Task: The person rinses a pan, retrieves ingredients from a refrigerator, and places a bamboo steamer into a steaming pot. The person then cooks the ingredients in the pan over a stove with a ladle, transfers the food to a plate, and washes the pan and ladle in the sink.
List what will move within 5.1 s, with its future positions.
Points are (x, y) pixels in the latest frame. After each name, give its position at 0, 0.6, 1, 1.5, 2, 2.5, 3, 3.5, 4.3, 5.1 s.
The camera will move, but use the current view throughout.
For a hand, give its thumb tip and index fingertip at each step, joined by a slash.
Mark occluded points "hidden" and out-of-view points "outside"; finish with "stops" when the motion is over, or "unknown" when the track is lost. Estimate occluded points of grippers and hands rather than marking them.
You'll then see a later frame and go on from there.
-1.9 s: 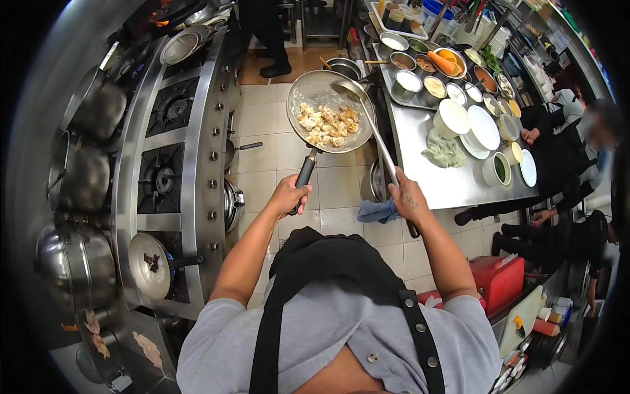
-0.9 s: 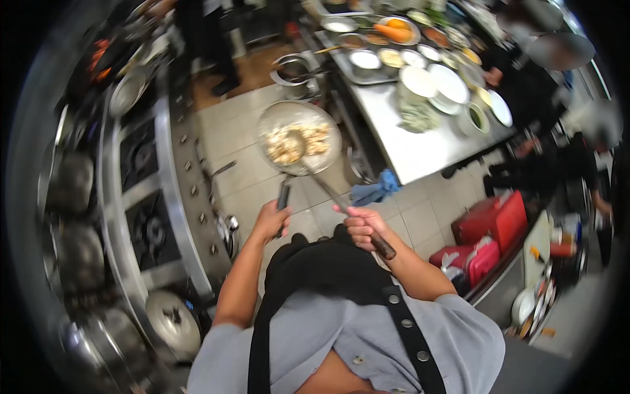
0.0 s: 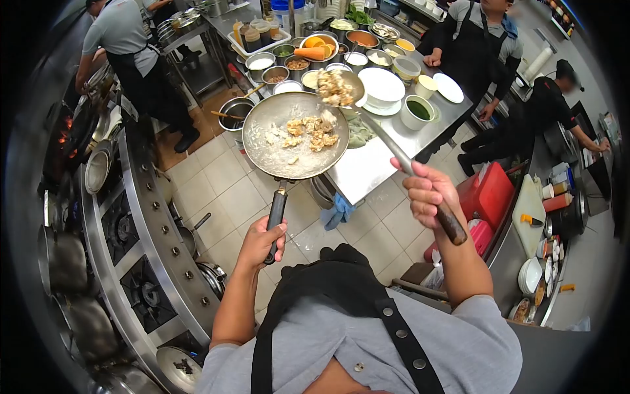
frying pan with black handle: (295, 136) (284, 142) (271, 143) (214, 163) (219, 209) (216, 207) (219, 215) (224, 212) (269, 153) (267, 160)
long metal ladle: (387, 143) (373, 147) (366, 139) (280, 169) (248, 237) (256, 224) (268, 233) (267, 233) (348, 150) (382, 136)
creamy cooked food pieces: (335, 89) (344, 100) stops
left hand: (284, 224)/(286, 224) (278, 230)/(279, 229) (274, 233)/(273, 231) (239, 251)/(236, 248) (249, 263)/(246, 265) (241, 271)/(241, 270) (245, 266)/(243, 269) (248, 273)/(246, 274) (274, 236)/(275, 235) (271, 244)/(270, 243)
right hand: (417, 165)/(396, 161) (384, 186)/(388, 172) (376, 195)/(371, 179) (333, 202)/(321, 181) (274, 255)/(272, 252) (285, 230)/(277, 234) (296, 250)/(293, 247) (298, 237)/(289, 242) (389, 176)/(364, 172) (389, 181)/(394, 164)

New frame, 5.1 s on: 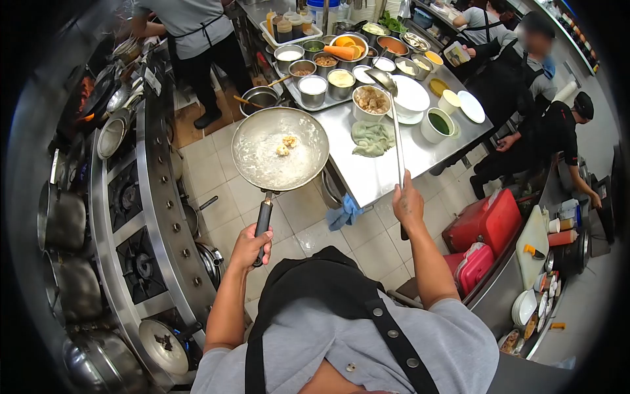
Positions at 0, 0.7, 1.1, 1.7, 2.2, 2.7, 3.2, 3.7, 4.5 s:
frying pan with black handle: (281, 149) (268, 138) (251, 168) (215, 191) (144, 268) (114, 379) outside outside outside
long metal ladle: (399, 143) (312, 176) (280, 213) (395, 145) (351, 148) (85, 273) outside outside outside
left hand: (271, 233)/(271, 232) (261, 233)/(259, 232) (253, 245)/(251, 246) (240, 277)/(239, 274) (189, 350)/(189, 345) outside outside outside outside
right hand: (399, 189)/(407, 172) (343, 223)/(340, 204) (326, 234)/(308, 234) (403, 190)/(407, 172) (357, 202)/(355, 186) (154, 318)/(137, 300) outside outside outside

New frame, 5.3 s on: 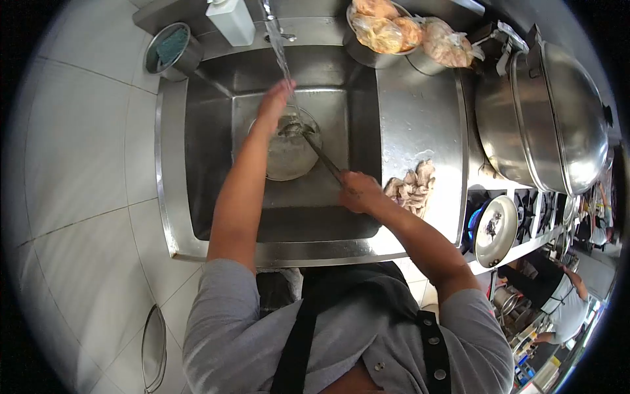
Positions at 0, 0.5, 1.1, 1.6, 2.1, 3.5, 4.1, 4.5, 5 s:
long metal ladle: (323, 158) (335, 145) (339, 147) (342, 154) (347, 168) (349, 172) (322, 144) (321, 153) (355, 159)
left hand: (282, 83)/(289, 80) (301, 103)/(305, 101) (303, 103)/(305, 104) (301, 129)/(296, 117) (299, 132)/(299, 121) (285, 97)/(281, 104) (306, 101)/(305, 101) (290, 86)/(292, 86) (292, 106)/(288, 81)
right hand: (343, 193)/(345, 182) (391, 189)/(378, 161) (397, 196)/(384, 168) (369, 176)/(373, 181) (354, 186)/(352, 196) (393, 213)/(374, 200) (340, 176)/(340, 148) (345, 199)/(342, 170) (394, 202)/(373, 188)

